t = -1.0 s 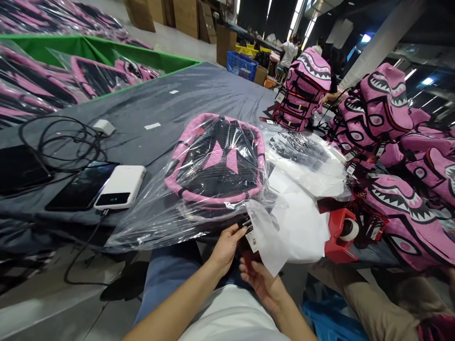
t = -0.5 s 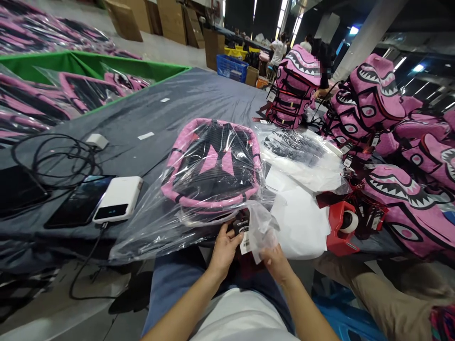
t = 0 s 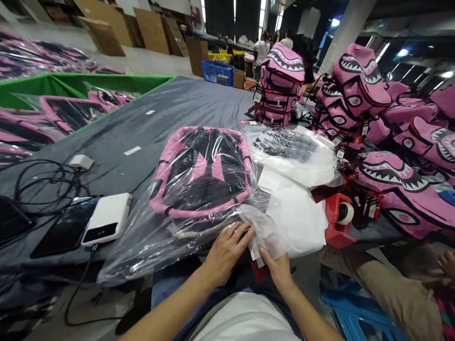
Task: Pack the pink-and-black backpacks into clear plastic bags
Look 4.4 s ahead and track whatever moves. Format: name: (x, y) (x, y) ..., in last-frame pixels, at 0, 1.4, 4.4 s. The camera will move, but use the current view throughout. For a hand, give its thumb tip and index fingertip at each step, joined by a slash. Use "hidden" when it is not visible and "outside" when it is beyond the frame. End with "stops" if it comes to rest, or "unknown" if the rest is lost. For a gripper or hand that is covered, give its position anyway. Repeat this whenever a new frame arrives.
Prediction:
clear plastic bag: (193, 197) (193, 197) (207, 195)
translucent white paper sheet: (263, 233) (257, 253) hidden
left hand: (244, 240)/(251, 229) (236, 242)/(253, 243) (264, 171)/(263, 163)
right hand: (259, 247)/(259, 237) (257, 275)/(255, 297) (273, 206)/(263, 205)

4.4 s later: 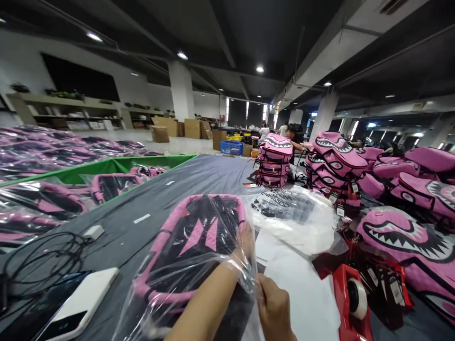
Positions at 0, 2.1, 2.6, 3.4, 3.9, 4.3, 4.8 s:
clear plastic bag: (192, 270) (189, 284) (200, 287) (190, 291) (191, 283) (191, 273) (188, 274)
right hand: (261, 282)/(251, 280) (275, 324)/outside (272, 326)/(279, 336) (275, 306)/(281, 295) (279, 333)/(288, 334) (280, 294)/(277, 299) (277, 287)/(276, 289)

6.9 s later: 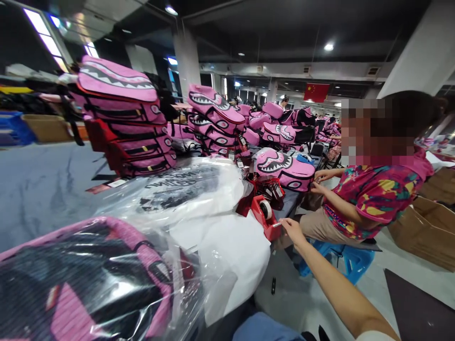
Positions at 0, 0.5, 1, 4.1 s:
right hand: (280, 219)/(278, 223) (278, 222)/(280, 226) (253, 240)/(261, 249) (229, 273)/(237, 284)

